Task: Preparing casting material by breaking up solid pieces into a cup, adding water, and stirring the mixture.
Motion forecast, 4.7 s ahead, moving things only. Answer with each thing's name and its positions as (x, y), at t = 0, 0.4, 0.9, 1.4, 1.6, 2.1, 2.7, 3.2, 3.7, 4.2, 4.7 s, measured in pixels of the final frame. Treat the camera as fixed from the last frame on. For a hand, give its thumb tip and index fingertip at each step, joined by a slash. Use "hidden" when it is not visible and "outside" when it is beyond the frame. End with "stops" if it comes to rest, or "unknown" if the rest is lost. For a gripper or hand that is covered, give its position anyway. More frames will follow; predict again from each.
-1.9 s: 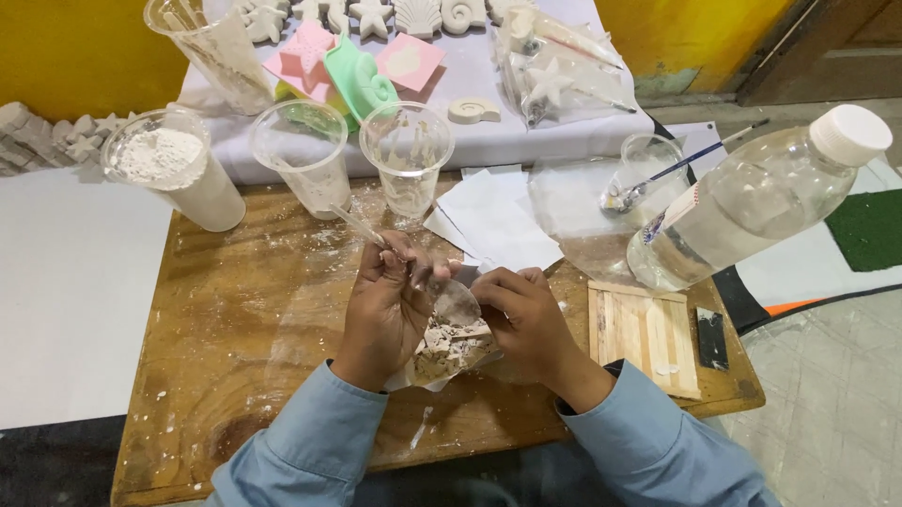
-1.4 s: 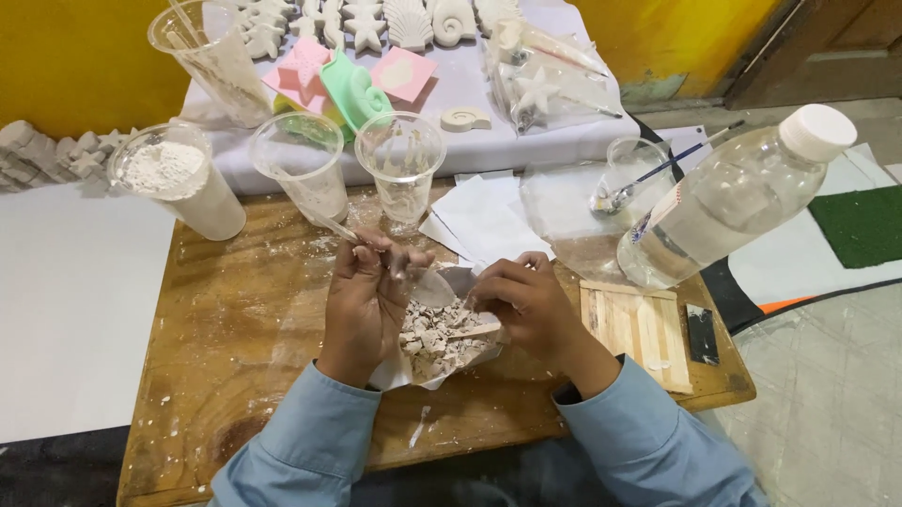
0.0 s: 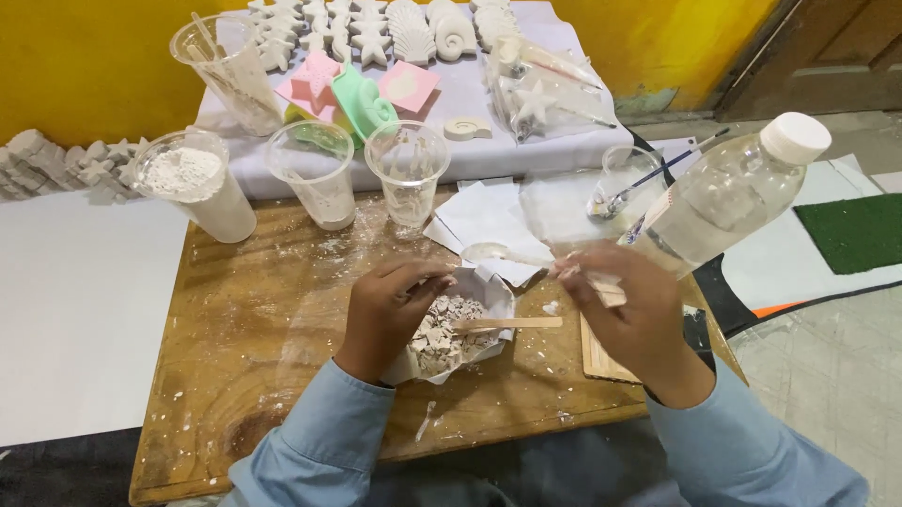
clear plastic spoon: (528, 261) (531, 296) (504, 283) (518, 269) (510, 271) (551, 244) (547, 237) (546, 221) (469, 160) (430, 171) (487, 278)
paper tray of plaster fragments: (451, 330) (451, 330) (451, 330) (451, 330) (451, 330) (457, 323) (281, 317) (269, 318) stops
plaster-smeared clear mixing cup: (407, 170) (407, 170) (407, 170) (407, 170) (407, 170) (407, 170) (407, 170) (407, 170) (407, 170) (412, 177) (434, 249)
left hand: (455, 276)/(453, 270) (454, 278)/(453, 275) (475, 296)/(473, 283) (467, 293)/(459, 275) (459, 287)/(456, 273) (433, 314)/(391, 295) (209, 318)/(198, 316) (327, 260)/(316, 294) (321, 203)/(281, 194) (335, 196)/(254, 132) (356, 172)/(281, 116)
right hand: (554, 276)/(559, 259) (565, 296)/(555, 292) (535, 266)/(520, 273) (572, 243)/(553, 252) (563, 254)/(545, 259) (621, 232)/(602, 236) (611, 226)/(591, 230) (619, 226)/(600, 221) (503, 148)/(493, 151) (439, 139)/(459, 133) (471, 233)/(468, 214)

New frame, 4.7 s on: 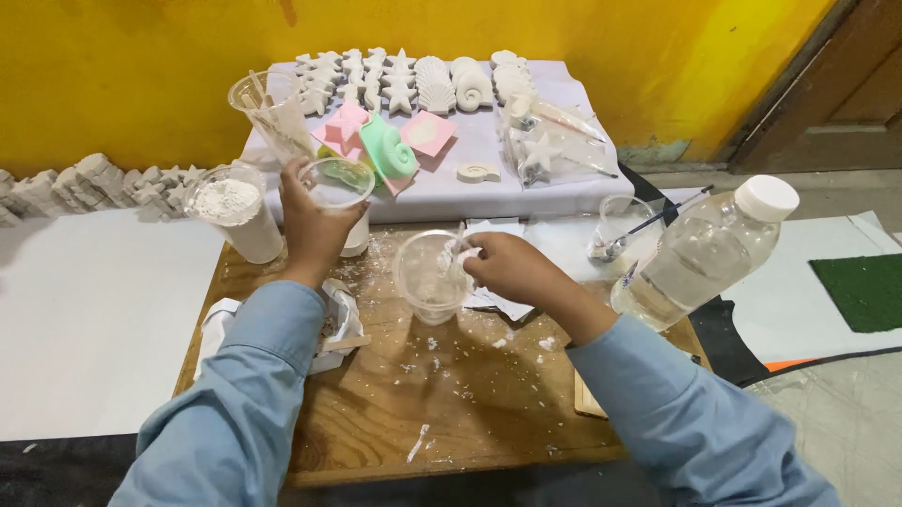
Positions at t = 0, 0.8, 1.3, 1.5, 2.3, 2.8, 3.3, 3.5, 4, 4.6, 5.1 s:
clear plastic spoon: hidden (439, 262) (439, 262) (439, 262) (434, 219) (463, 211) (449, 236) (446, 241) (457, 228) (479, 210) (515, 293)
plaster-smeared clear mixing cup: (434, 276) (485, 311) (477, 315) (470, 335) stops
nearly empty clear powder cup: (340, 200) (403, 233) (402, 247) (410, 246) (408, 200) (441, 212) (434, 220) (436, 225) (428, 227) stops
left hand: (369, 205)/(307, 155) (413, 260)/(392, 195) (398, 273)/(401, 218) (405, 270)/(410, 214) (410, 215)/(417, 167) (452, 230)/(435, 185) (441, 236)/(427, 193) (441, 242)/(431, 196) (430, 253)/(414, 185) (437, 257)/(389, 196) (435, 259)/(390, 194)
right hand: (467, 264)/(468, 246) (514, 259)/(519, 226) (506, 292)/(501, 272) (494, 310)/(486, 295) (466, 227)/(466, 221) (481, 221)/(471, 212) (462, 240)/(454, 236) (459, 240)/(450, 235) (492, 223)/(478, 220) (539, 203)/(526, 198) (582, 280)/(575, 274)

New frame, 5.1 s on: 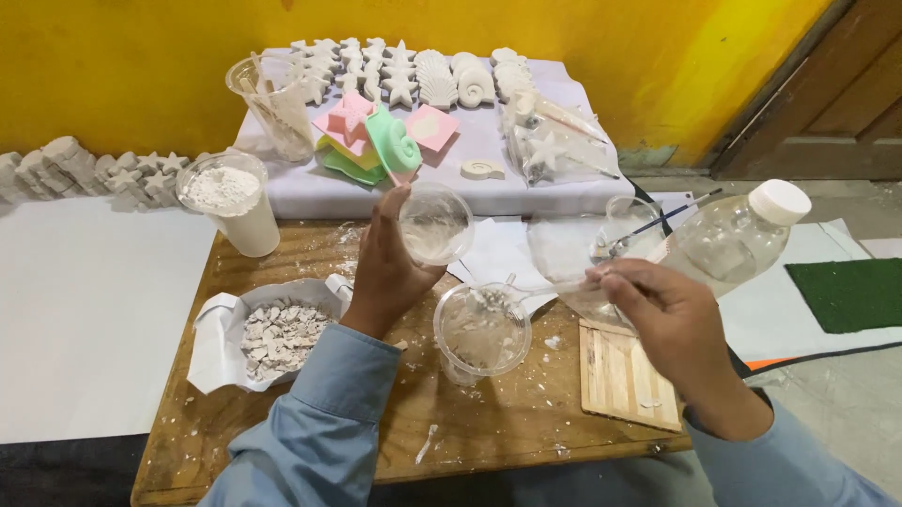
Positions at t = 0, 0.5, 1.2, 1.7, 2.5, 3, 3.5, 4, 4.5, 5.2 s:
clear plastic spoon: (543, 290) (555, 285) (447, 230) (439, 235) (446, 246) (468, 222) (518, 229) (559, 317) (575, 334) (595, 348)
nearly empty clear powder cup: (434, 225) (440, 223) (435, 222) (441, 222) (445, 226) (432, 221) (416, 217) (372, 204) (358, 200) (355, 199)
left hand: (448, 255)/(408, 187) (450, 248)/(411, 203) (451, 243)/(429, 207) (447, 244)/(425, 204) (448, 246)/(428, 195) (448, 254)/(396, 182) (437, 241)/(375, 179) (405, 228)/(324, 183) (402, 227)/(306, 168) (272, 190)/(194, 142)
right hand: (607, 278)/(598, 272) (645, 299)/(628, 285) (467, 241)/(456, 239) (445, 246)/(439, 246) (458, 248)/(453, 245) (527, 204)/(511, 203) (594, 208)/(576, 206) (639, 342)/(626, 332) (662, 355)/(646, 341) (687, 365)/(673, 355)

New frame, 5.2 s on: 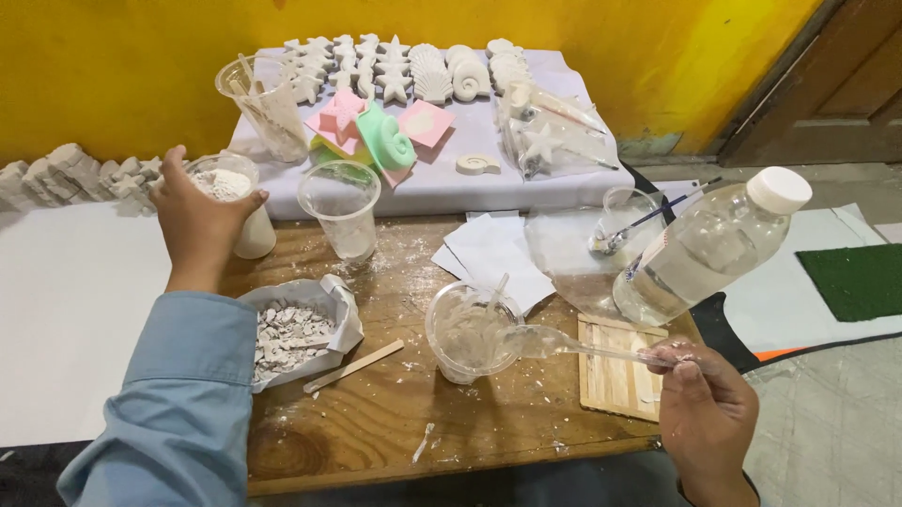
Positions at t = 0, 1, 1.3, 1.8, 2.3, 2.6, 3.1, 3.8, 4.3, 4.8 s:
clear plastic spoon: (589, 349) (636, 221) (555, 198) (484, 206) (472, 204) (464, 205) (480, 222) (504, 227) (404, 227) (412, 226)
clear cup full of white powder: (233, 203) (388, 249) (425, 235) (428, 233) (428, 237) (429, 240) (424, 245) (429, 241) (440, 247) (438, 246)
left hand: (263, 195)/(182, 149) (439, 274)/(322, 204) (466, 265)/(369, 195) (462, 264)/(373, 195) (458, 266)/(373, 207) (458, 271)/(372, 212) (456, 271)/(371, 214) (460, 274)/(382, 216) stops
right hand: (684, 366)/(670, 356) (699, 228)/(679, 222) (580, 191)/(561, 195) (512, 202)/(495, 212) (523, 197)/(504, 203) (526, 195)/(509, 198) (568, 194)/(553, 199) (635, 206)/(614, 210) (484, 198)/(476, 212) (506, 191)/(492, 197)

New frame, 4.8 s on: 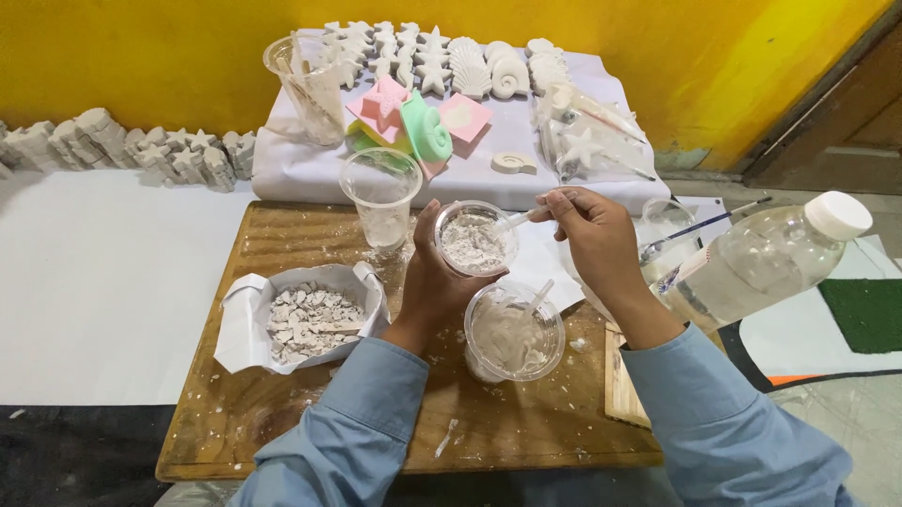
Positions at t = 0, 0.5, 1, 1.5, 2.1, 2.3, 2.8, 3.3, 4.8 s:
clear plastic spoon: (513, 221) (521, 218) (527, 214) (566, 296) (515, 223) (515, 218) (539, 194) stops
nearly empty clear powder cup: (382, 194) (382, 194) (382, 194) (382, 194) (382, 194) (382, 194) (383, 202) (308, 187) (301, 184)
clear cup full of white powder: (475, 242) (475, 242) (473, 241) (472, 240) (473, 240) (474, 240) (464, 253) (450, 199) (427, 189)
left hand: (501, 273)/(427, 204) (499, 274)/(429, 206) (500, 272)/(424, 204) (495, 269)/(420, 202) (504, 270)/(428, 195) (503, 274)/(422, 193) (349, 192)/(308, 172) (281, 174)/(276, 167) (397, 181)/(383, 163)
right hand: (554, 192)/(537, 197) (573, 186)/(555, 190) (584, 190)/(568, 190) (632, 259)/(613, 257) (524, 187)/(518, 196) (501, 189)/(507, 202) (503, 224)/(492, 236) (475, 172)/(466, 173) (557, 229)/(544, 211)

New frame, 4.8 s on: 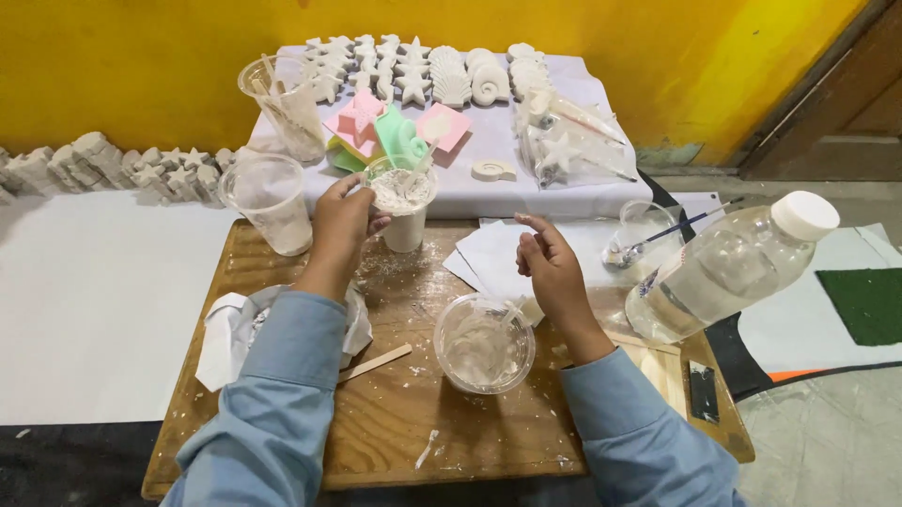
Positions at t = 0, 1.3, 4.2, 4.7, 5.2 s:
clear cup full of white powder: (402, 201) (382, 206) stops
clear plastic water bottle: (723, 272) (723, 272) hidden hidden (799, 411)
white bottle cap: (805, 215) (805, 215) (687, 409) (648, 387) (617, 368)
left hand: (371, 195)/(359, 179) (493, 423)/(382, 340) (754, 449)/(732, 401) (646, 419)/(645, 338) (527, 371)/(429, 300)
right hand: (528, 236)/(516, 219) (726, 272)/(825, 266) unknown

